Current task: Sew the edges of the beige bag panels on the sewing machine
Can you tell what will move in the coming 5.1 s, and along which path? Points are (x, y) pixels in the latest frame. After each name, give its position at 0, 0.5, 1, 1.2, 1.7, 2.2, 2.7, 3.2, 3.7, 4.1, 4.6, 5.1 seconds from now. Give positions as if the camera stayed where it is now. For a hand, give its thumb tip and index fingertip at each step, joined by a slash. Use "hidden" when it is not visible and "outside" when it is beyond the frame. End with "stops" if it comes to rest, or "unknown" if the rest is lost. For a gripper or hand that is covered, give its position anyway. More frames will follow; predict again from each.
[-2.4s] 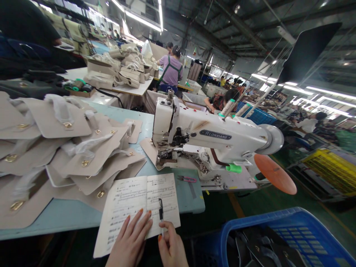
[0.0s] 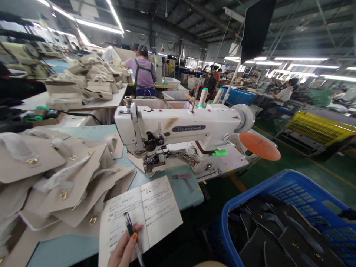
black-capped pen: (133, 237) (133, 238) (135, 239) (136, 237) (170, 214) (183, 218) (196, 198) (196, 190) (196, 190) (197, 190) (197, 190) (192, 188)
left hand: (134, 236)/(139, 227) (134, 236)/(138, 227) (135, 236)/(138, 226) (135, 235)/(139, 226) (149, 242)/(157, 226) (154, 234)/(169, 216) (169, 224)/(176, 207) (171, 220)/(178, 205) stops

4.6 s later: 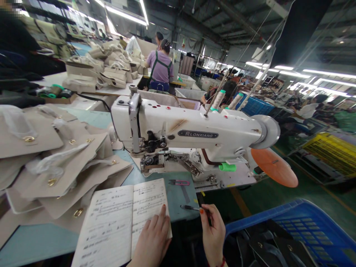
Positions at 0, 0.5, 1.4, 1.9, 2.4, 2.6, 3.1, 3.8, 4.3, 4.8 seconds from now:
black-capped pen: (194, 208) (189, 205) (178, 206) (181, 206) (182, 206) (181, 207) (181, 207) (187, 204) stops
left hand: (162, 235)/(170, 218) (161, 235)/(170, 218) (161, 235)/(169, 219) (161, 235)/(169, 218) (161, 236)/(169, 219) (161, 236)/(169, 218) (161, 235)/(169, 218) (141, 232)/(151, 223) (122, 214)/(132, 208) (127, 212)/(134, 206)
right hand: (203, 210)/(201, 208) (202, 210)/(200, 205) (192, 212)/(189, 208) (196, 211)/(193, 205) (195, 211)/(193, 204) (195, 211)/(193, 205) (194, 212)/(192, 207) (198, 210)/(196, 207) stops

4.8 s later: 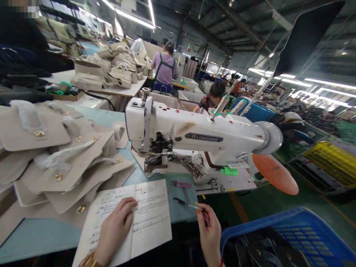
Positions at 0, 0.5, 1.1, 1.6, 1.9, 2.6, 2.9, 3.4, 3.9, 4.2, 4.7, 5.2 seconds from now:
black-capped pen: (188, 204) (187, 204) (188, 203) (189, 201) (190, 201) (188, 205) (179, 206) (175, 226) (181, 226) (142, 210) (142, 217) (144, 206)
handwritten notebook: (132, 220) (132, 220) (132, 220) (132, 220) (132, 220) (132, 220) (132, 220) (133, 216) (134, 225) (135, 225) (127, 222) (125, 216)
left hand: (130, 211)/(137, 205) (134, 207)/(139, 206) (136, 206)/(140, 206) (136, 207)/(141, 205) (137, 208)/(141, 205) (132, 214)/(139, 210) (125, 220)/(135, 215) (135, 196)/(135, 188) (139, 201)/(135, 208) (137, 215)/(130, 223) (126, 228)/(121, 229) (122, 218)/(120, 214)
right hand: (199, 211)/(198, 207) (199, 211)/(198, 206) (199, 210)/(198, 206) (200, 208)/(199, 204) (201, 208)/(199, 205) (202, 212)/(200, 208) (194, 216)/(193, 214) (181, 253)/(175, 242) (177, 257)/(172, 246) (144, 245)/(144, 229) (145, 234)/(144, 230) (144, 224)/(142, 222)

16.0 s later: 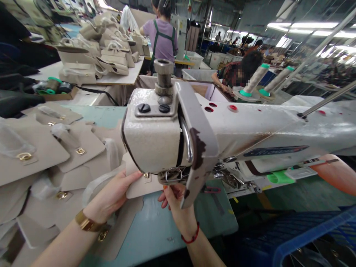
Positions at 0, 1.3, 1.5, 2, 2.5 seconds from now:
beige bag panel with handle and gold clasp: (142, 177) (141, 173) (142, 174) (140, 170) (137, 170)
left hand: (145, 172)/(148, 166) (147, 181)/(145, 192) (146, 182)/(144, 194) unknown
right hand: (165, 184)/(161, 199) (162, 185)/(153, 198) (162, 185)/(154, 198) (161, 181)/(152, 195) (157, 179)/(148, 196)

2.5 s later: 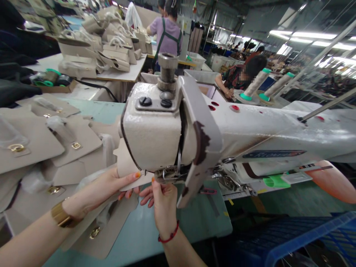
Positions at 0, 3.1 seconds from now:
beige bag panel with handle and gold clasp: (133, 167) (117, 206)
pink thread snips: (209, 191) (150, 194)
left hand: (143, 174)/(137, 188) (19, 154)/(42, 140)
right hand: (154, 178)/(143, 194) (158, 193)/(158, 188)

